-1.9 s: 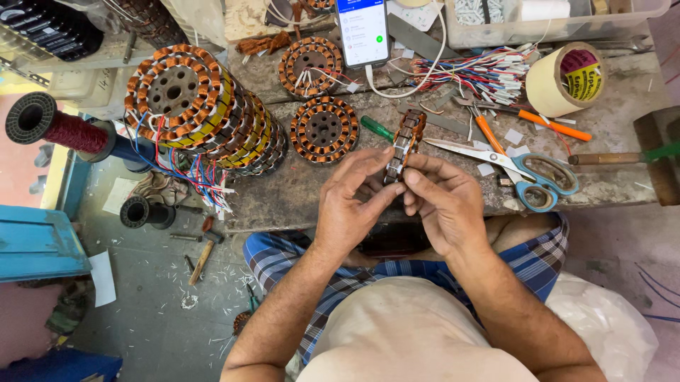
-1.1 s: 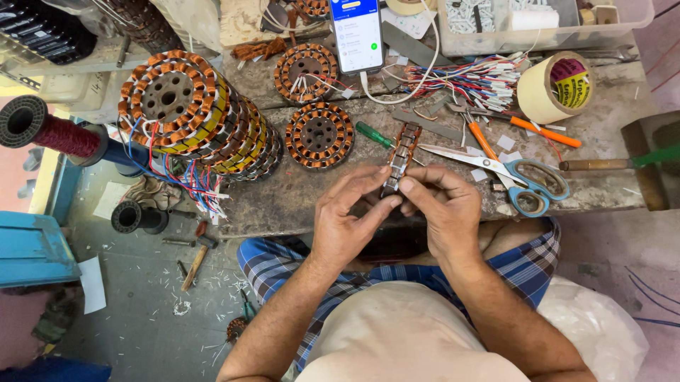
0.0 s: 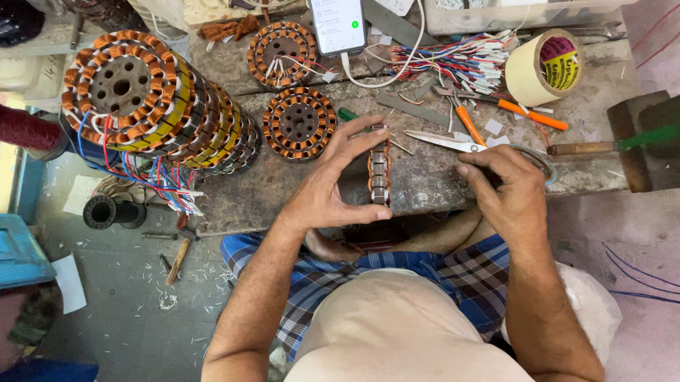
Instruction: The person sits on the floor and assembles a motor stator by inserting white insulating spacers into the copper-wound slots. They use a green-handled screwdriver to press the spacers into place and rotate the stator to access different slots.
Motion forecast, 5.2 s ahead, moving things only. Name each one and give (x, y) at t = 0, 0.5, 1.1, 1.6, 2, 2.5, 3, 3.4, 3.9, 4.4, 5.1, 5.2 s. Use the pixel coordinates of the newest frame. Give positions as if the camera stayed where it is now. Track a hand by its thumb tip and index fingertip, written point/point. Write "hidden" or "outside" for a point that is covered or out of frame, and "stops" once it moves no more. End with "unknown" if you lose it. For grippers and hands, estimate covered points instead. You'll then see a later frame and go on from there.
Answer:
copper-wound motor stator: (379, 167) (382, 173) (377, 177) (375, 176) (375, 176) (376, 177) (373, 179) (378, 181) (377, 176) (378, 176) (383, 174) (383, 173)
green-handled screwdriver: (359, 122) (370, 130) (475, 199) (432, 212) (433, 216) (448, 202) (460, 201) (446, 194) (452, 182) (463, 151) (462, 124) (439, 132)
left hand: (388, 220)/(386, 133) (382, 204)/(385, 149) (370, 198)/(381, 152) (370, 193)/(378, 151) (371, 193)/(376, 153) (371, 195)/(378, 155) (391, 215)/(377, 170) (394, 219)/(372, 192) (391, 217)/(371, 188) (392, 219)/(372, 188) (398, 216)/(374, 183) (398, 214)/(374, 175)
right hand: (461, 168)/(463, 155) (415, 149)/(410, 132) (444, 198)/(462, 189) (406, 199)/(418, 188) (405, 196)/(441, 192) (416, 190)/(455, 181) (421, 192)/(459, 184) (414, 187)/(443, 166) (411, 184)/(445, 166) (421, 173)/(452, 137) (445, 157)/(456, 125) (442, 167)/(449, 137)

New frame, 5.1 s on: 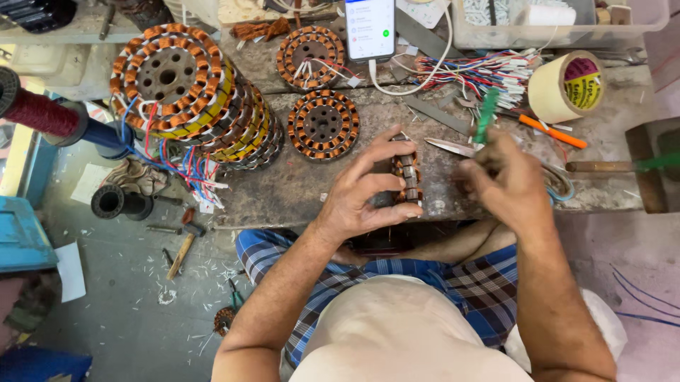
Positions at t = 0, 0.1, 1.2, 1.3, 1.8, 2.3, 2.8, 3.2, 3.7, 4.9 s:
copper-wound motor stator: (406, 175) (407, 174) (430, 177) (429, 174) (400, 172) (401, 174) (400, 176) stops
green-handled screwdriver: (481, 132) (457, 139) (449, 146) stops
white insulating spacer: hidden hidden hidden hidden hidden hidden hidden (486, 256) (476, 234) (454, 211)
left hand: (418, 217)/(398, 184) (419, 216)/(398, 176) (418, 222)/(410, 168) (422, 219)/(415, 163) (405, 222)/(401, 162) (407, 222)/(401, 163) (407, 225)/(401, 167) stops
right hand: (463, 163)/(474, 132) (458, 173)/(465, 144) outside/(614, 380) (597, 380)/(604, 368) (541, 334)/(544, 326) (563, 355)/(553, 338) (557, 301)/(557, 297) (485, 261)/(486, 249) (476, 238)/(483, 231) (454, 212)/(461, 206)

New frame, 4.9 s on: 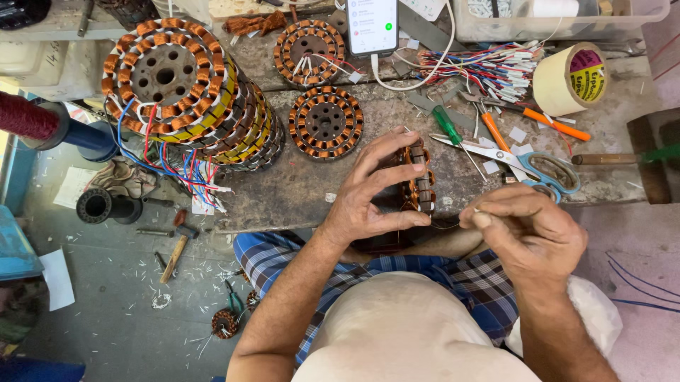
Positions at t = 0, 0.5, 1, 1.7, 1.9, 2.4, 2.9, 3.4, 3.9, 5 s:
copper-wound motor stator: (416, 177) (420, 177) (423, 180) (423, 180) (423, 181) (421, 183) (425, 185) (427, 189) (425, 186) (423, 179)
white insulating spacer: (477, 211) (445, 195) (441, 190) (442, 190) (440, 191) (437, 195) (443, 196) (446, 200) (440, 199) (437, 195)
left hand: (427, 230)/(423, 171) (425, 214)/(424, 167) (423, 206)/(427, 169) (424, 206)/(427, 170) (423, 208)/(427, 175) (420, 207)/(425, 179) (427, 209)/(429, 180) (431, 213)/(433, 185) (423, 220)/(429, 179) (425, 231)/(426, 180)
right hand: (477, 213)/(485, 206) (453, 207)/(460, 191) (447, 200)/(458, 190) (447, 201)/(458, 193) (446, 201)/(455, 192) (446, 208)/(450, 192) (450, 210)/(456, 198) (453, 212)/(460, 200) (452, 207)/(449, 192) (449, 197)/(448, 188)

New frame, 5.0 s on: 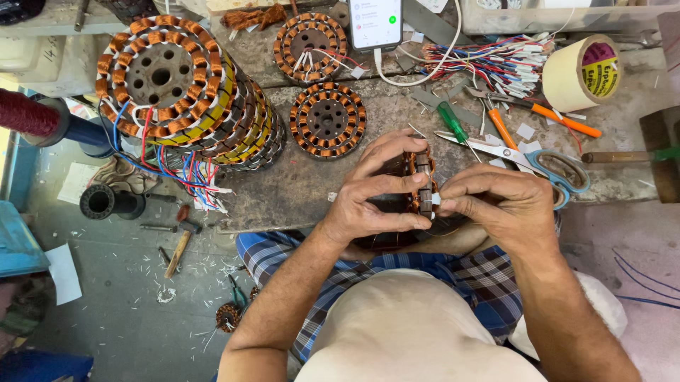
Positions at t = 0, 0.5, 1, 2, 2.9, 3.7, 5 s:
green-handled screwdriver: (464, 140) (464, 140) (464, 140) (464, 140) (461, 137) (571, 222) (521, 185)
left hand: (422, 235)/(423, 184) (422, 236)/(425, 186) (425, 233)/(426, 184) (418, 209)/(419, 172) (428, 229)/(421, 159) (417, 204)/(423, 160) (417, 192)/(431, 151)
right hand: (448, 200)/(447, 191) (443, 204)/(442, 194) (446, 204)/(443, 195) (444, 197)/(448, 188) (475, 167)/(479, 152) (502, 183)/(509, 177) (455, 186)/(482, 175)

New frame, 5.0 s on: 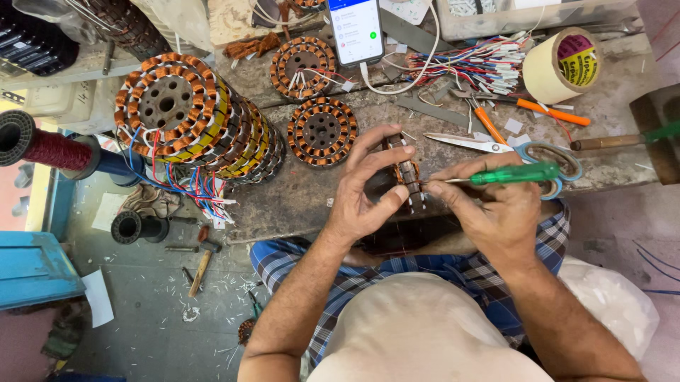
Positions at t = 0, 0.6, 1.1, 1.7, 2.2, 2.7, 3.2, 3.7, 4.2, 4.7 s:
copper-wound motor stator: (405, 172) (402, 173) (389, 175) (392, 181) (394, 179) (397, 178) (400, 174) (427, 154) (457, 152) (442, 147)
green-handled screwdriver: (490, 177) (493, 192) (487, 201) (471, 187) (483, 165) (481, 152) (466, 123) (454, 136) stops
left hand: (401, 194)/(409, 154) (397, 190)/(404, 150) (412, 206)/(400, 153) (416, 216)/(392, 194) (415, 216)/(391, 189) (415, 215)/(391, 189) (417, 209)/(390, 180) (422, 204)/(403, 150) (412, 198)/(398, 146) (405, 208)/(390, 155)
right hand: (439, 185)/(462, 173) (440, 188)/(471, 182) (443, 194)/(466, 190) (432, 186)/(449, 176) (437, 173)/(460, 158) (436, 168)/(454, 151) (460, 152)/(470, 122) (590, 228)/(597, 217) (633, 344)/(627, 333) (595, 327)/(603, 311)

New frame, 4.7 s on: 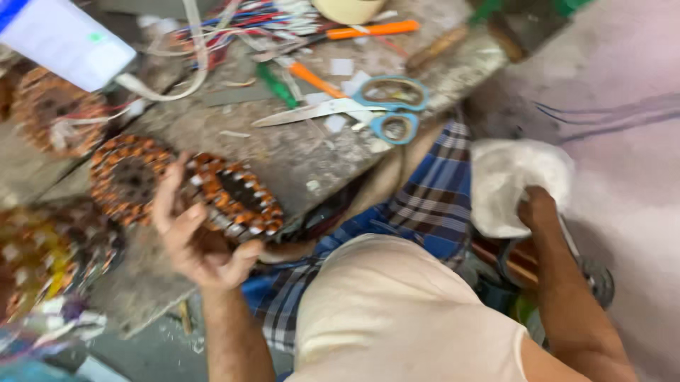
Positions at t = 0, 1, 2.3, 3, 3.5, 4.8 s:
copper-wound motor stator: (232, 196) (52, 371) (52, 371) (52, 371) (52, 371) (107, 330)
white insulating spacer: hidden hidden (257, 236) (254, 232) (252, 229) (252, 207)
left hand: (267, 245)/(204, 203) (253, 274)/(173, 282) (245, 256)/(233, 244) (245, 257)/(230, 239) (244, 255)/(230, 244) (236, 247)/(181, 206)

